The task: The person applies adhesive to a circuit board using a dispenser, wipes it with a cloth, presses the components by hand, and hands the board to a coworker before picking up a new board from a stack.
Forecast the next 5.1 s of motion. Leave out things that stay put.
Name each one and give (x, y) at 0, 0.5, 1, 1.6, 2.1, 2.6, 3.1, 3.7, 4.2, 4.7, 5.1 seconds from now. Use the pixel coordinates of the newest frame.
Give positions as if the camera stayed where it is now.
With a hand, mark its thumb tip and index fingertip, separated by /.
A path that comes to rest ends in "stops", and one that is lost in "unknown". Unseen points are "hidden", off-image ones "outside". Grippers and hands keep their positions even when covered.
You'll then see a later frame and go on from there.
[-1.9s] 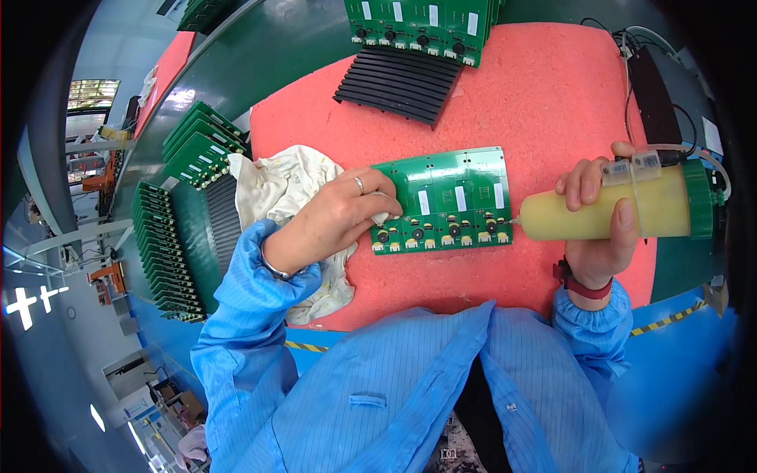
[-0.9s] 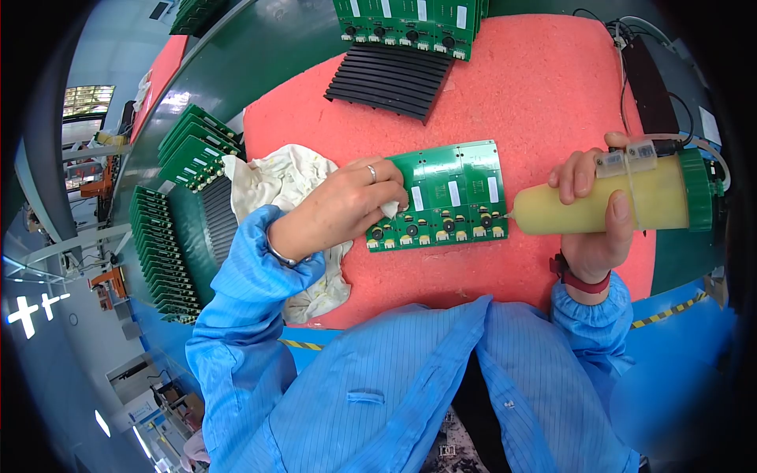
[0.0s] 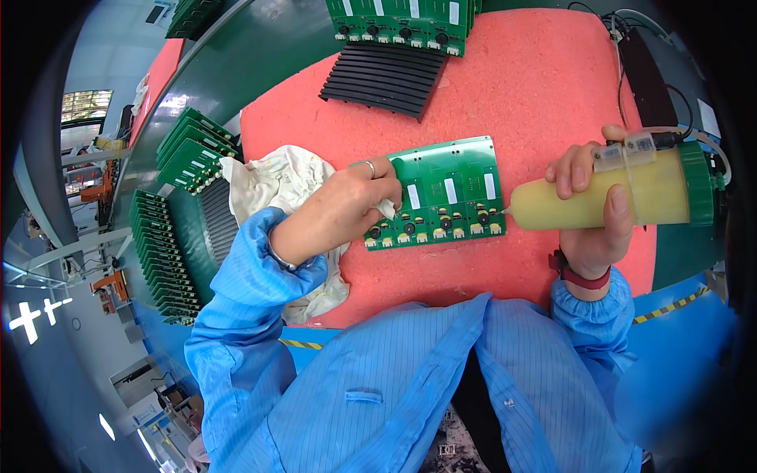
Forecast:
yellow adhesive dispenser: (612, 195) (612, 195) (623, 206) hidden (723, 319) (695, 317) (657, 275) (635, 264) (727, 301) (645, 375) (654, 370)
white cloth: (279, 194) (274, 195) (290, 233) (616, 95) (610, 112) stops
green circuit board: (429, 193) (429, 193) (429, 193) (429, 193) (428, 189) (343, 209) (181, 201) (206, 177) (197, 171) stops
green circuit board: (396, 15) (396, 15) (396, 15) (396, 15) (396, 15) (396, 15) (396, 15) (396, 15) (396, 15) (397, 3) outside
left hand: (378, 210)/(394, 203) (357, 207)/(376, 195) (284, 265)/(290, 233) (655, 123)/(650, 41) (355, 190)/(344, 170) (243, 226)/(239, 218) (138, 232)/(136, 227) (159, 205)/(157, 202) (183, 160)/(176, 144) (332, 1)/outside (296, 12)/outside
right hand: (620, 196)/(602, 120) (623, 194)/(604, 119) (643, 203)/(622, 124) unknown

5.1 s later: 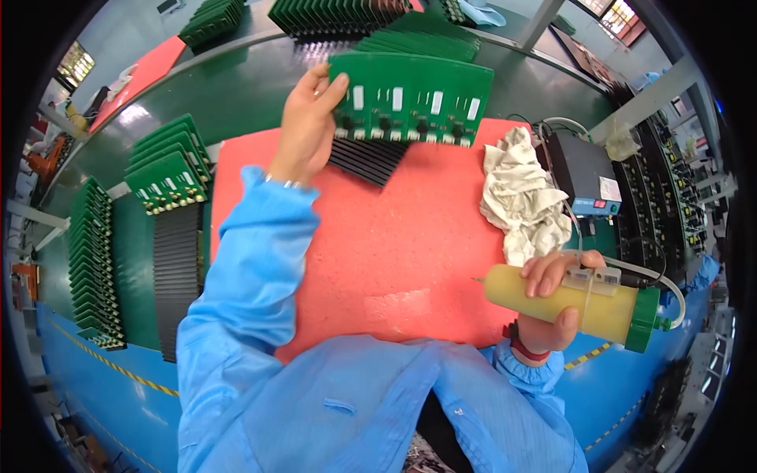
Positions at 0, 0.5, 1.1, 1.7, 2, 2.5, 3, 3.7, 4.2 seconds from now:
yellow adhesive dispenser: (568, 303) (532, 236) (521, 227) (522, 228) (526, 229) (510, 222) (513, 226) (518, 228) (493, 223)
green circuit board: (410, 99) (404, 228) (397, 223) stops
left hand: (348, 83)/(349, 72) (360, 208)/(372, 196) (361, 206)/(363, 191) (361, 206)/(362, 192) stops
right hand: (572, 322)/(588, 245) (539, 228)/(540, 181) (529, 222)/(530, 186) (532, 218)/(534, 186) (543, 222)/(539, 187) (524, 216)/(522, 180) (526, 219)/(525, 185) (534, 217)/(528, 186) (507, 213)/(504, 180)

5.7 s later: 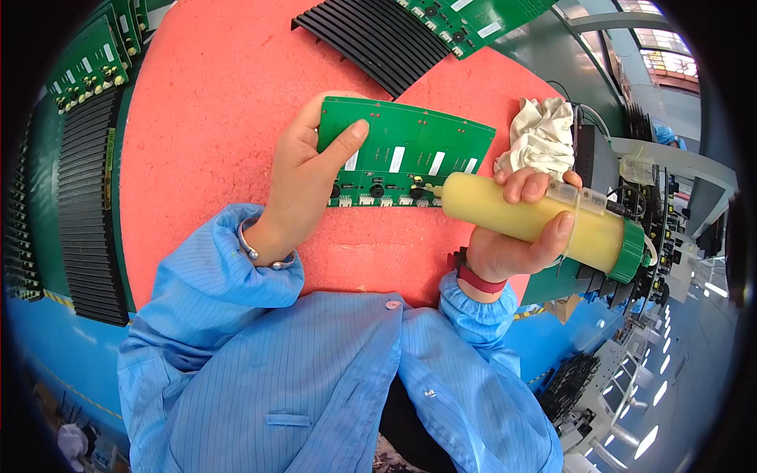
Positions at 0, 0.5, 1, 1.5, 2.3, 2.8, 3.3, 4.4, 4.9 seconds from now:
yellow adhesive dispenser: (542, 218) (551, 224) (592, 269) (595, 278) (595, 278) (590, 272) (590, 271) (576, 261) (565, 252)
green circuit board: (405, 154) (406, 158) (407, 177) (416, 188) (420, 184) (419, 182) (410, 186) (393, 230) (373, 205)
left hand: (365, 122)/(370, 107) (368, 127)/(370, 107) (364, 136)/(365, 108) (368, 165)/(368, 115) (381, 223)/(413, 221) (384, 227)/(413, 221) (359, 180)/(372, 145) (365, 257)/(400, 228) (323, 246)/(375, 185)
right hand: (573, 222)/(572, 169) (593, 232)/(586, 180) (626, 301)/(636, 246) (611, 296)/(625, 252) (607, 303)/(620, 247) (603, 297)/(614, 243) (605, 288)/(617, 240) (607, 280)/(610, 239) (603, 272)/(604, 236)

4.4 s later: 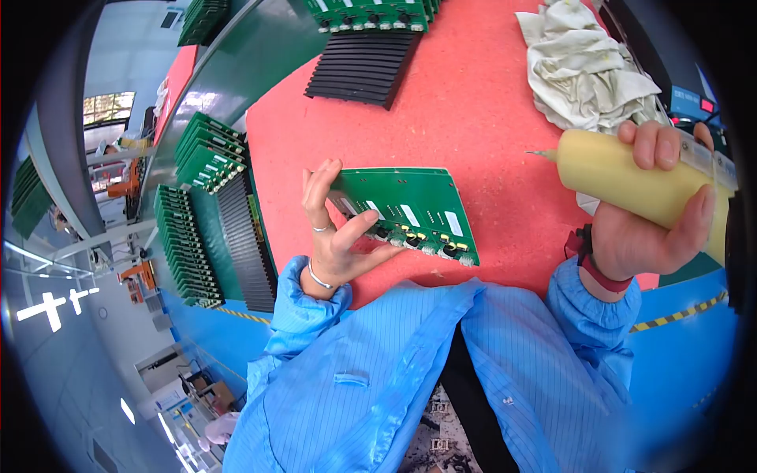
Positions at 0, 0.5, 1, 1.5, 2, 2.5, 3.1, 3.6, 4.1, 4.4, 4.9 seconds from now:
yellow adhesive dispenser: (648, 184) (637, 176) (618, 169) (627, 180) (626, 178) (623, 181) (627, 183) (630, 183) (630, 183) stops
green circuit board: (405, 213) (402, 197) (400, 196) (394, 196) (390, 188) (392, 187) (391, 186) (392, 187) (392, 185) (395, 188) (398, 187)
left hand: (406, 242)/(377, 210) (376, 238)/(388, 181) (386, 244)/(387, 227) (387, 233)/(381, 218) (369, 212)/(373, 196) (374, 218)/(380, 196) (372, 214)/(374, 193) (370, 214)/(377, 195) (373, 218)/(381, 196) (369, 215)/(378, 199) (378, 223)/(387, 202)
right hand: (710, 205)/(688, 119) (704, 192)/(681, 121) (697, 197)/(665, 162) (690, 180)/(657, 137) (691, 184)/(662, 106) (693, 193)/(664, 107) (689, 190)/(659, 105) (689, 192)/(660, 104) (686, 192)/(655, 97) (687, 192)/(658, 100) (686, 182)/(657, 103)

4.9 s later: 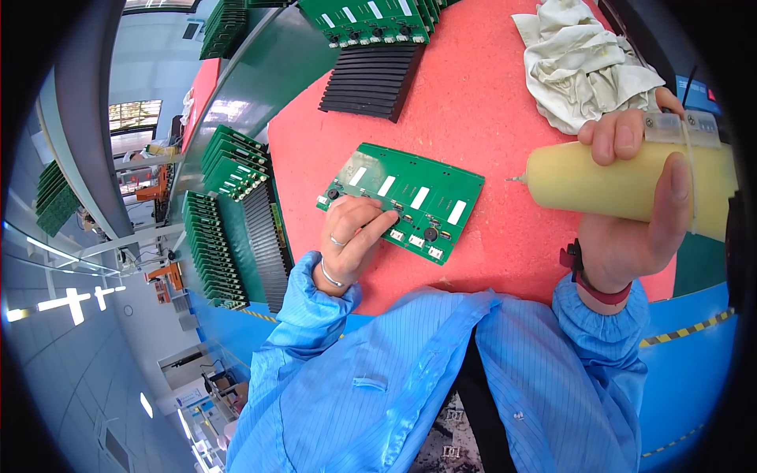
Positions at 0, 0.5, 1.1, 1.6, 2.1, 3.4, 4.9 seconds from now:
green circuit board: (403, 197) (403, 195) (398, 191) (393, 194) (386, 191) (351, 139) (388, 223)
left hand: (385, 232)/(392, 213) (380, 223)/(389, 205) (378, 209)/(381, 196) (381, 215)/(380, 205) (363, 208)/(362, 190) (324, 144)/(327, 136) (365, 238)/(357, 227)
right hand: (685, 180)/(650, 93) (681, 170)/(644, 85) (680, 165)/(644, 85) (670, 156)/(642, 83) (667, 148)/(641, 81) (668, 146)/(642, 84) (675, 142)/(646, 82)

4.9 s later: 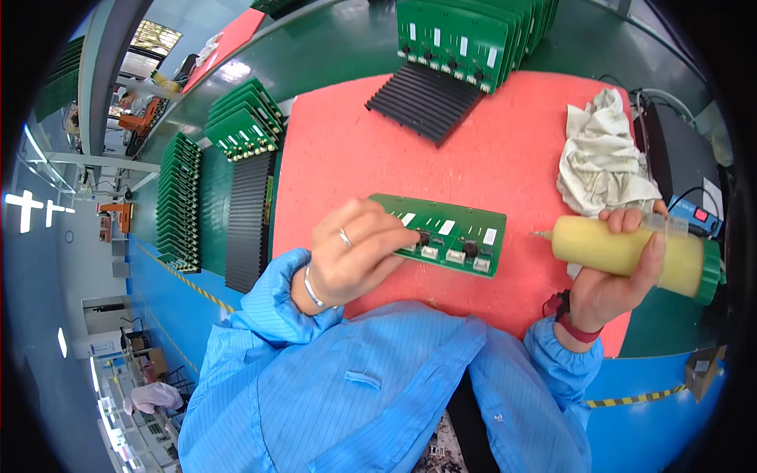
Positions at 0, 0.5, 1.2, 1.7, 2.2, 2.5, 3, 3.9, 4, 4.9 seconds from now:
yellow adhesive dispenser: (633, 253) (608, 247) (589, 248) (589, 258) (584, 248) (585, 245) (597, 249) stops
green circuit board: (434, 234) (419, 261) (424, 262) (425, 260) (425, 258) (424, 261) (420, 268) (410, 283) (409, 285) (419, 258)
left hand: (402, 241)/(409, 228) (404, 300)/(412, 285) (404, 305)/(420, 291) (403, 304)/(419, 290) (407, 301)/(419, 287) (410, 301)/(414, 287) (386, 275)/(362, 216) (362, 260)/(363, 229) (361, 264)/(363, 233) (410, 302)/(418, 288)
right hand: (662, 241)/(655, 200) (653, 237)/(641, 193) (648, 248)/(629, 198) (653, 256)/(618, 213) (647, 265)/(616, 218) (638, 235)/(624, 189) (630, 229)/(622, 190) stops

